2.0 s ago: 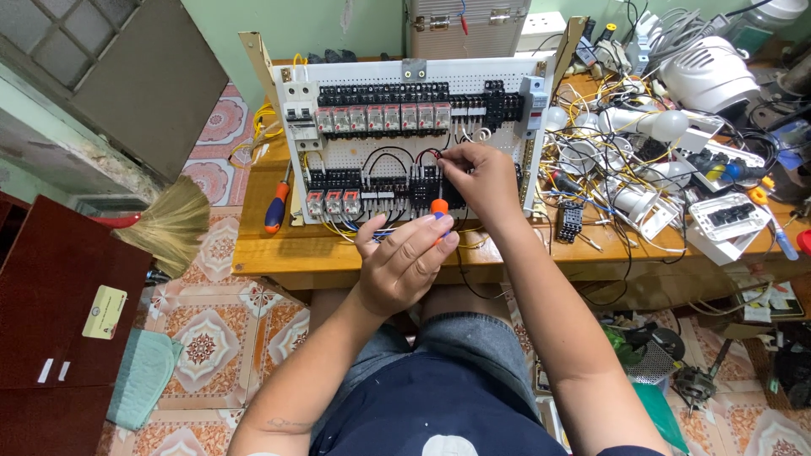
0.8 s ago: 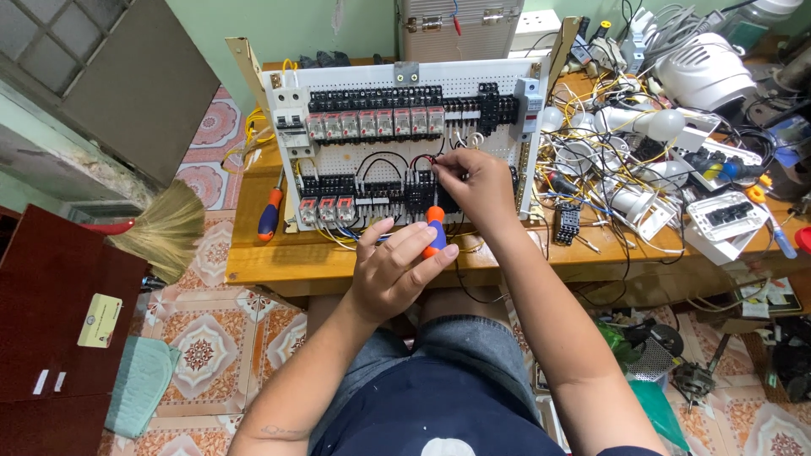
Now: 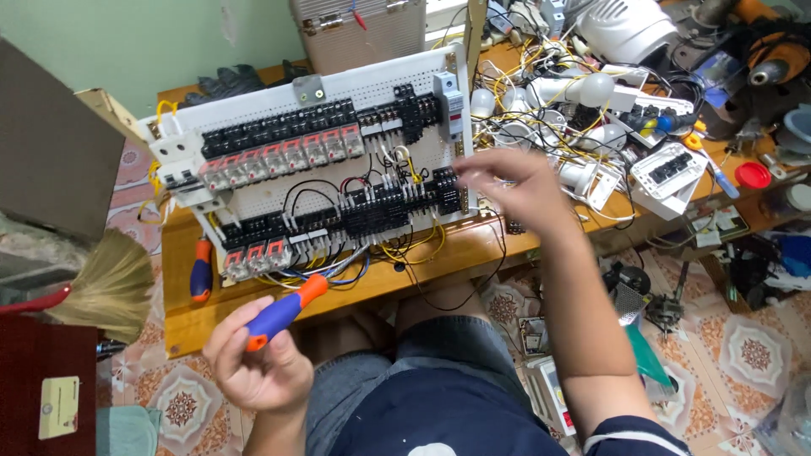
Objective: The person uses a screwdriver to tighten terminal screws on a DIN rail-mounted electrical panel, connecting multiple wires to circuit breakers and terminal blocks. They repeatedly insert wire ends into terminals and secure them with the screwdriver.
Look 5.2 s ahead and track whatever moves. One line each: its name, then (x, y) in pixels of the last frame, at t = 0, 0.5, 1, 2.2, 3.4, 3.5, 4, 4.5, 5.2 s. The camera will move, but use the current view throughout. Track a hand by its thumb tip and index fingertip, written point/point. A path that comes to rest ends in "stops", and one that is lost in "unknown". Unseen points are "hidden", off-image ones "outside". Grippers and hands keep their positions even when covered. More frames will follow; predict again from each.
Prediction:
orange and blue screwdriver: (291, 305) (306, 316) (295, 318) (304, 316) (263, 341) (261, 342) (255, 342) (260, 349) (274, 352)
tangle of black, yellow and white wires: (539, 130) (532, 122) (531, 115) (535, 118) (507, 123) (509, 123) (531, 114) (534, 126) (526, 130)
left hand: (277, 336)/(241, 331) (298, 348)/(264, 337) (285, 347)/(254, 340) (281, 351)/(243, 342) (248, 373)/(209, 364) (244, 375)/(207, 368) (239, 373)/(204, 368) (242, 380)/(211, 370) (256, 382)/(225, 371)
right hand: (463, 180)/(456, 167) (508, 101)/(524, 91) (527, 53)/(530, 53) (522, 41)/(526, 37) (474, 77)/(476, 76) (469, 76)/(467, 66) outside (561, 93)/(561, 107) (534, 169)/(532, 154)

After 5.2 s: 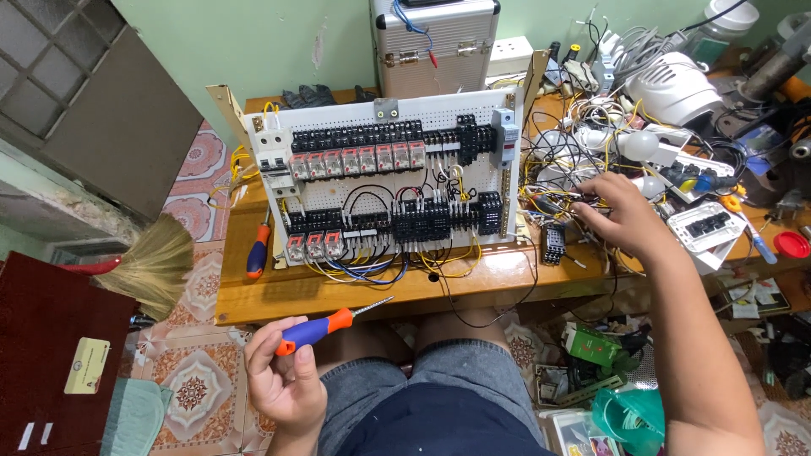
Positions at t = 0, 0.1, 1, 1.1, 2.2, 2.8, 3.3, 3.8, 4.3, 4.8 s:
orange and blue screwdriver: (323, 327) (325, 327) (328, 330) (329, 329) (386, 375) hidden hidden (405, 379) (402, 369) (401, 364)
black jumper wire with white ends: hidden hidden (601, 185) (603, 184) (436, 343) (453, 358) (454, 361) (466, 343) (467, 332) (470, 333)
left hand: (303, 350)/(280, 334) (303, 351)/(282, 335) (304, 354)/(280, 336) (304, 354)/(280, 336) (417, 362)/(427, 365) (425, 373)/(427, 376) (432, 376)/(432, 383) (429, 373)/(431, 376) (430, 364)/(428, 359) (430, 361)/(426, 358)
right hand: (575, 208)/(574, 194) (568, 218)/(570, 198) (595, 175)/(594, 169) (598, 174)/(598, 167) (463, 326)/(453, 314) (460, 368)/(460, 351) (472, 365)/(464, 350) (438, 367)/(435, 361) (445, 347)/(442, 344) (447, 347)/(443, 344)

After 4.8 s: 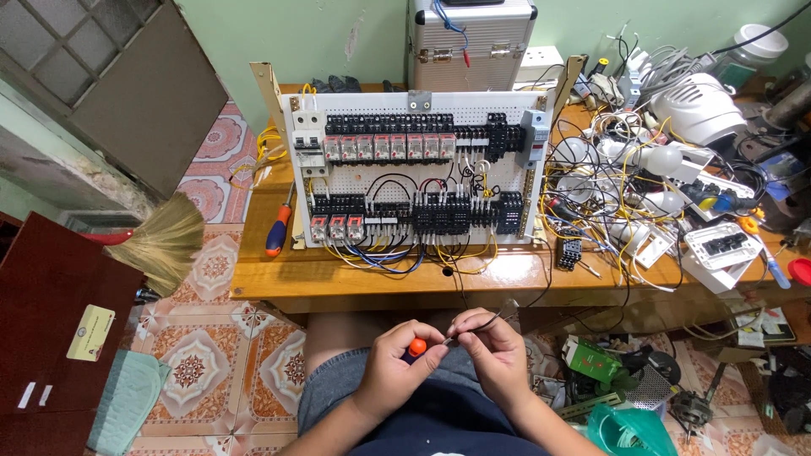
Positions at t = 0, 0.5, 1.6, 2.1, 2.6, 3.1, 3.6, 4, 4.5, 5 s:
orange and blue screwdriver: (416, 348) (412, 343) (409, 254) (421, 243) (442, 238) (436, 239) (440, 247) (442, 240) stops
black jumper wire with white ends: (487, 323) (495, 301) (497, 163) (460, 161) stops
left hand: (445, 347)/(441, 344) (438, 340)/(436, 337) (420, 271)/(404, 262) (435, 267)/(432, 264) (444, 271)/(474, 249) (446, 255)/(451, 249) (463, 269)/(457, 240) (466, 276)/(472, 219) (456, 271)/(473, 229) (468, 267)/(459, 217)
right hand: (463, 335)/(460, 332) (465, 318)/(465, 318) (462, 190)/(464, 181) (429, 197)/(431, 190) stops

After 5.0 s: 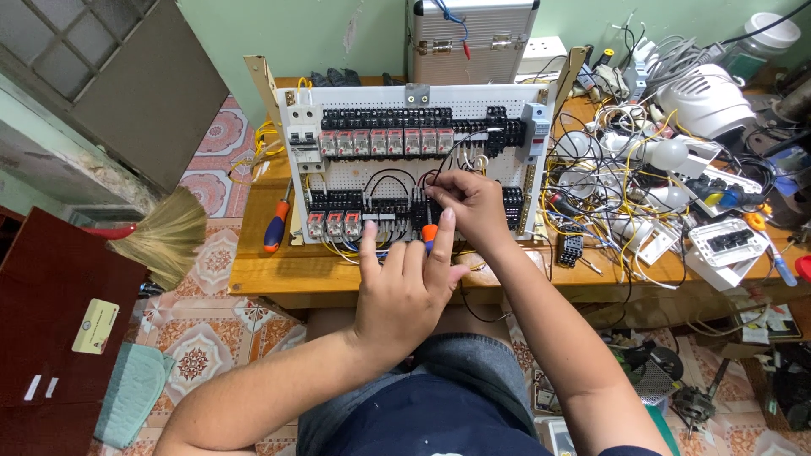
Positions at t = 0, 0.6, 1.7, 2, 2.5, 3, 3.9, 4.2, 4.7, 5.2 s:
orange and blue screwdriver: (430, 237) (429, 232) (438, 304) (426, 277) (416, 238) (435, 232) (425, 243) (422, 238) (426, 242) (426, 245)
black jumper wire with white ends: (454, 149) (452, 149) (453, 142) (449, 145) (440, 146) (442, 144) (454, 142) (452, 143) (460, 154) (470, 169)
left hand: (462, 263)/(452, 213) (452, 254)/(449, 220) (449, 329)/(437, 321) (435, 304)/(428, 293) (431, 260)/(418, 252) (450, 259)/(463, 236) (427, 268)/(447, 263) (417, 267)/(447, 257) (422, 274)/(452, 266) (423, 274)/(447, 265)
right hand: (428, 191)/(428, 186) (429, 190)/(430, 183) (430, 190)/(435, 195) (429, 188)/(429, 186) (429, 194)/(428, 189) (429, 194)/(429, 186) (429, 189)/(429, 184) (429, 188)/(428, 183) (439, 183)/(439, 177) (498, 157)/(503, 148)

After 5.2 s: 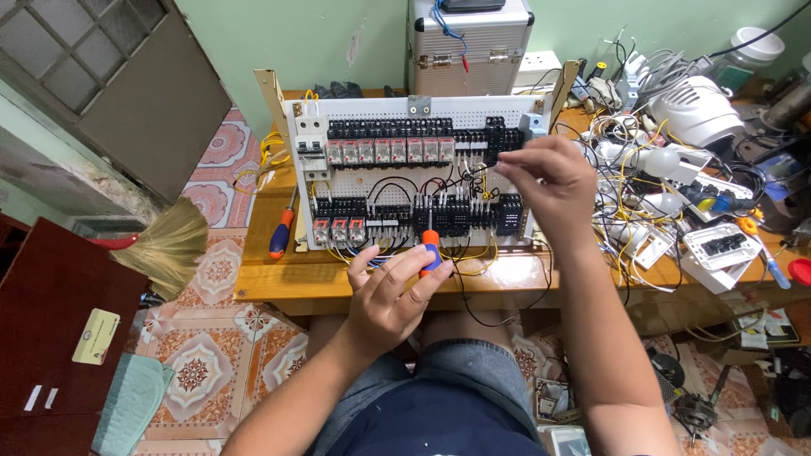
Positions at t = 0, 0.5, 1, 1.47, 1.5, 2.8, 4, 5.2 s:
orange and blue screwdriver: (431, 247) (435, 250) (475, 252) (499, 255) (499, 255) (505, 246) (502, 254) (517, 250)
left hand: (428, 275)/(451, 266) (444, 276)/(461, 270) (476, 278)/(490, 273) (502, 287)/(522, 277) (503, 287)/(524, 278) (516, 275)/(535, 265) (512, 287)/(521, 266) (542, 290)/(539, 264)
right hand: (498, 163)/(503, 155) (506, 214)/(503, 202) (499, 199)/(502, 188) (497, 202)/(497, 192) stops

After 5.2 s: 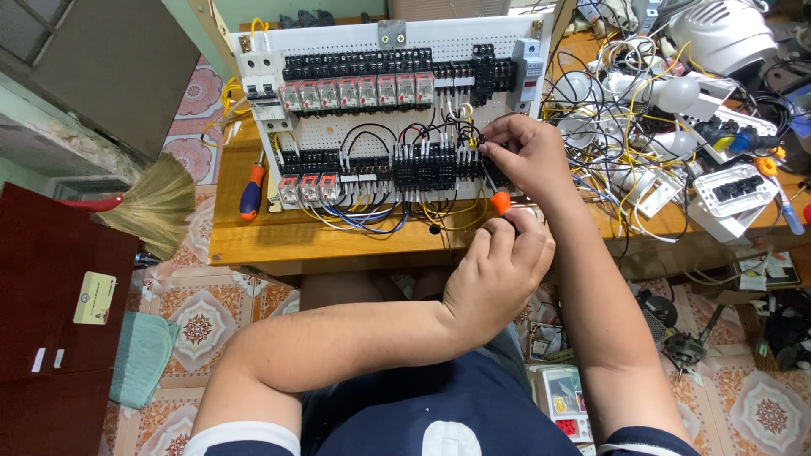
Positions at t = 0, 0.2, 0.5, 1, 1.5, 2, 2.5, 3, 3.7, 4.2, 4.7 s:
orange and blue screwdriver: (503, 206) (499, 204) (497, 216) (493, 208) (492, 210) (490, 207) (488, 213) (486, 204) (487, 210) (484, 203) (495, 257)
left hand: (530, 250)/(528, 221) (521, 241)/(519, 218) (510, 248)/(519, 202) (510, 239)/(530, 204) (516, 242)/(526, 199) (514, 247)/(540, 199) (511, 244)/(517, 199) (515, 242)/(524, 193) (521, 243)/(507, 197) (511, 232)/(517, 186) (514, 286)/(512, 259)

